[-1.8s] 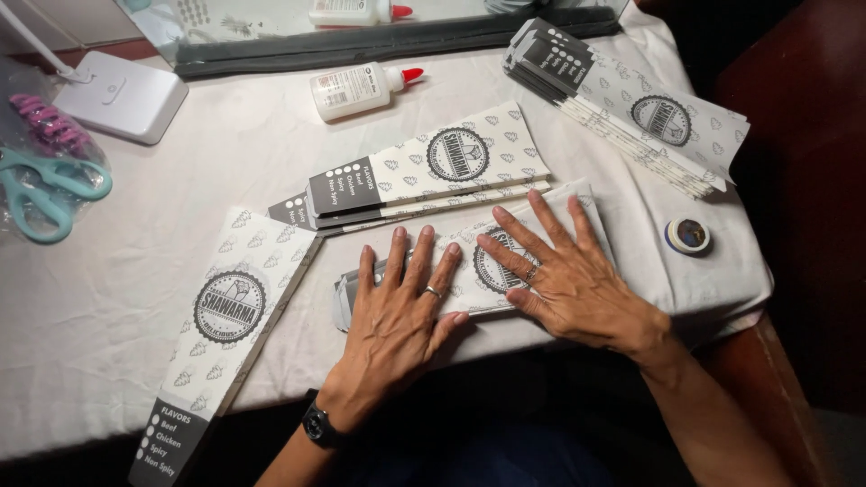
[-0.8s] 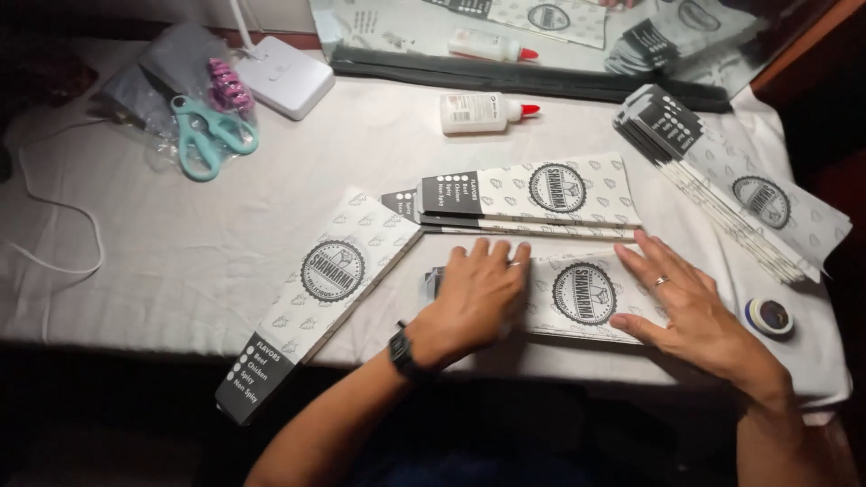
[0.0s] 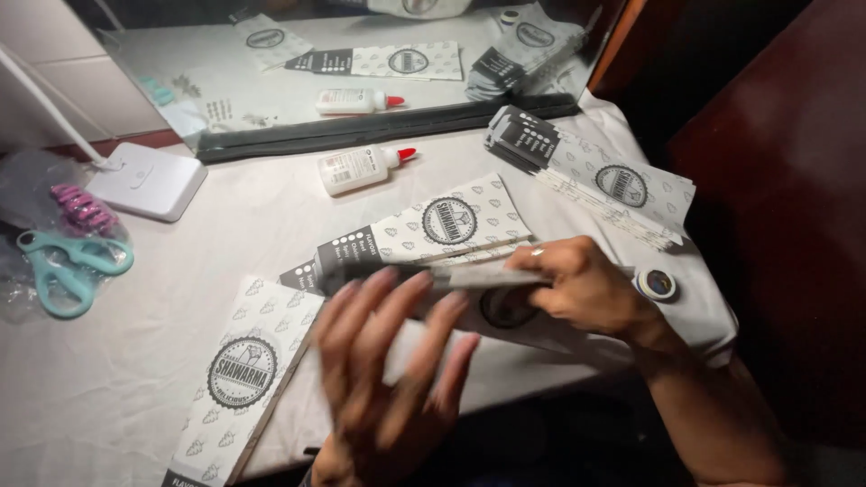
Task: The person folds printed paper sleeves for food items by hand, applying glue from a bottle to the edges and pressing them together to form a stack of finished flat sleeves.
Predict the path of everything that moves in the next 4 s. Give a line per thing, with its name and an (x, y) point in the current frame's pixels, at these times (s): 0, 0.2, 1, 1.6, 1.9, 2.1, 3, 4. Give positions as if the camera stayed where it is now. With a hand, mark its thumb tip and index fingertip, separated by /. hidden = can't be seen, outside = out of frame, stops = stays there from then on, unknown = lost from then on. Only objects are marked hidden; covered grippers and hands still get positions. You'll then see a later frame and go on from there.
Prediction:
stack of printed paper sleeves: (453, 280) (439, 224) (481, 179) (584, 134) (533, 137) (480, 140) (480, 140) hidden
printed paper sleeve: (237, 386) (237, 386) (237, 386) (237, 386) (239, 359) (260, 357) (389, 385) (429, 328)
left hand: (462, 332)/(434, 307) (477, 336)/(368, 260) (460, 278)/(456, 256) (281, 415)/(214, 351) (271, 428)/(216, 367) (281, 423)/(256, 370) (333, 413)/(366, 349) (290, 378)/(302, 329)
right hand: (529, 292)/(501, 278) (497, 281)/(516, 262) (551, 246)/(548, 207) (620, 158)/(610, 136) unknown

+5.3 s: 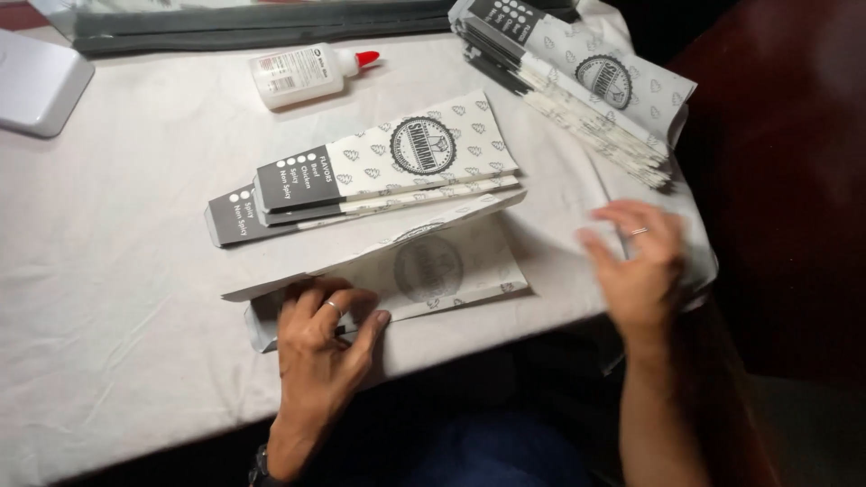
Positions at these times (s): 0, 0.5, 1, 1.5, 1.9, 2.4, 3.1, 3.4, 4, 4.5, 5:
printed paper sleeve: (399, 271) (398, 268) (398, 269) (400, 264) (401, 274) (401, 277) (394, 280) (397, 278) (393, 278) (378, 222) (376, 155)
small round white jar: hidden (409, 318) (424, 313) (418, 319) (402, 326) (165, 364) (126, 345) stops
left hand: (382, 314)/(372, 299) (382, 313)/(371, 299) (382, 313)/(371, 297) (381, 311)/(371, 292) (427, 342)/(423, 331) (188, 389)/(187, 377) (322, 336)/(343, 328) (325, 333)/(343, 325) (333, 337)/(348, 326) (302, 254)/(312, 244) (338, 232)/(325, 166)
right hand: (575, 236)/(586, 222) (412, 345)/(407, 324) (426, 332)/(424, 309) (407, 343)/(423, 291) (442, 333)/(439, 313) (449, 326)/(445, 319) (476, 304)/(466, 299) (474, 302)/(466, 298) (447, 312)/(425, 233) (507, 226)/(458, 213) (437, 221)/(416, 159)

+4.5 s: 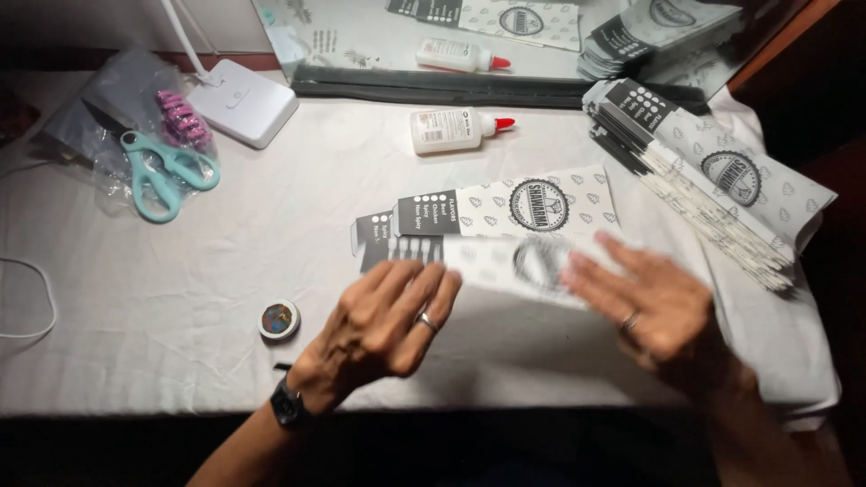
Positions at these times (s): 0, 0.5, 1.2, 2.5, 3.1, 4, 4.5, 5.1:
printed paper sleeve: (501, 266) (495, 205) hidden hidden hidden hidden hidden hidden
thin stack of printed paper sleeves: (498, 210) (498, 210) (493, 246) (545, 197) (476, 369) (11, 223) hidden hidden
left hand: (445, 282)/(453, 275) (447, 264)/(450, 206) (434, 276)/(457, 202) (511, 214)/(512, 188) (472, 326)/(488, 288) outside unknown
right hand: (613, 294)/(572, 273) (539, 274)/(531, 215) (531, 226)/(517, 202) (575, 184)/(591, 177) (547, 377)/(521, 346) (522, 307)/(512, 296) (520, 293)/(519, 270) (708, 167)/(732, 133)

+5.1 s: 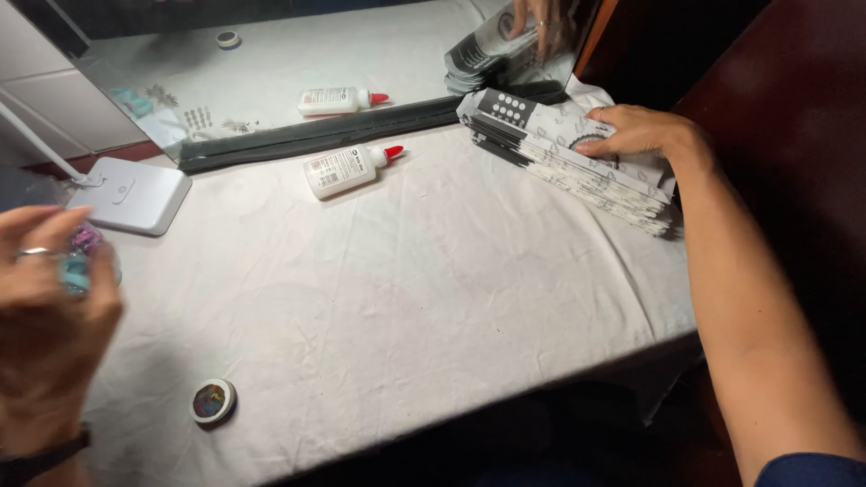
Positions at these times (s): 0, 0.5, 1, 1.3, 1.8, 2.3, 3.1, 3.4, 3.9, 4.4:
thick stack of printed paper sleeves: (575, 156) (568, 157) (467, 225) (444, 227) (440, 228) (431, 220) (437, 213) stops
printed paper sleeve: hidden hidden hidden hidden hidden (442, 214) (468, 312) stops
left hand: (90, 242)/(81, 211) (293, 220)/(294, 177) (337, 197)/(318, 140) (350, 174)/(340, 135) (399, 273)/(416, 186) (418, 291)/(417, 175) (419, 350)/(421, 332) (412, 351)/(420, 343) stops
right hand: (577, 148)/(592, 114) (574, 157)/(591, 114) (501, 209)/(468, 189) (458, 219)/(429, 177) (516, 263)/(436, 178) (509, 252)/(440, 158) (525, 324)/(520, 312) (494, 374)/(479, 358) (492, 362)/(485, 351) (525, 317)/(514, 315)

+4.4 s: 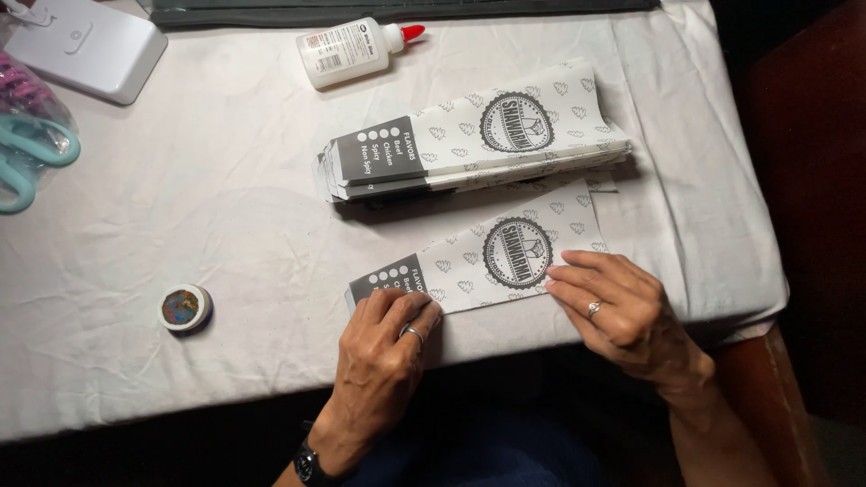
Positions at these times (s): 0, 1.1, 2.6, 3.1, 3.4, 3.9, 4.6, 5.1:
small round white jar: (185, 308) (185, 308) (185, 308) (169, 318) outside (164, 144) (485, 200) (682, 234)
white glue bottle with red tip: (350, 51) (350, 51) (350, 51) (350, 51) (350, 51) (374, 73) outside (834, 311)
printed paper sleeve: (484, 260) (478, 264) (527, 252) (536, 276) stops
left hand: (419, 315)/(435, 303) (427, 323)/(454, 306) (402, 324)/(342, 278) (197, 310)/(131, 260) (21, 201)/outside (173, 163)/(150, 84) (609, 261)/(630, 191) (559, 264)/(548, 253)
right hand: (558, 289)/(547, 284) (503, 288)/(507, 267) (641, 269)/(646, 212) (582, 135)/(576, 114) (519, 54)/(504, 52) (386, 95)/(372, 37) outside (834, 326)/(846, 312)

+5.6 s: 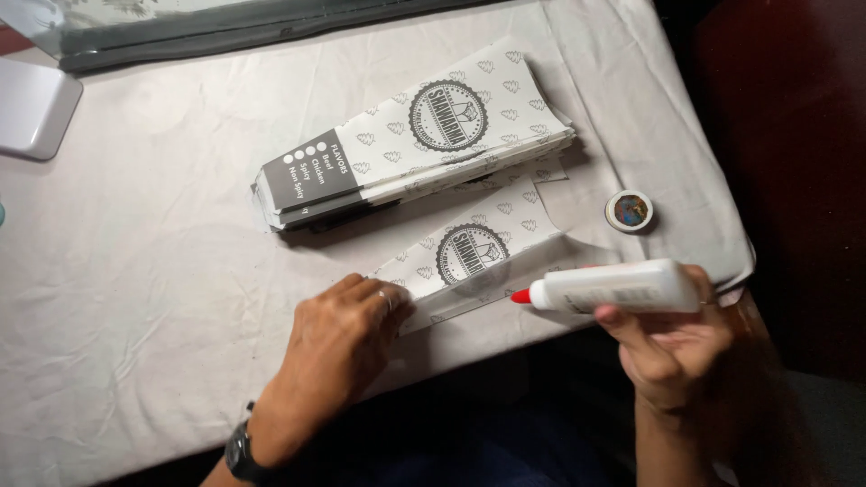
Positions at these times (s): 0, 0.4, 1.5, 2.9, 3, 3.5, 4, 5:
white glue bottle with red tip: (616, 289) (653, 268) (580, 278) (623, 317) (581, 335) (582, 325) (634, 306) (657, 305)
printed paper sleeve: (447, 268) (458, 269) (468, 263) (451, 270) (452, 270) (447, 273) (179, 278) (169, 278)
left hand: (407, 305)/(401, 314) (399, 289)/(388, 295) (398, 283)/(385, 285) (395, 360)/(412, 336) (392, 360)/(412, 337) (432, 389)/(407, 340) (145, 309)/(121, 300) (435, 325)/(413, 283)
right hand: (604, 306)/(653, 281) (646, 277)/(689, 264) (583, 288)/(640, 254) (623, 326)/(614, 268) (594, 336)/(577, 271) (601, 319)/(580, 268) (653, 301)/(634, 255) (697, 312)/(645, 247)

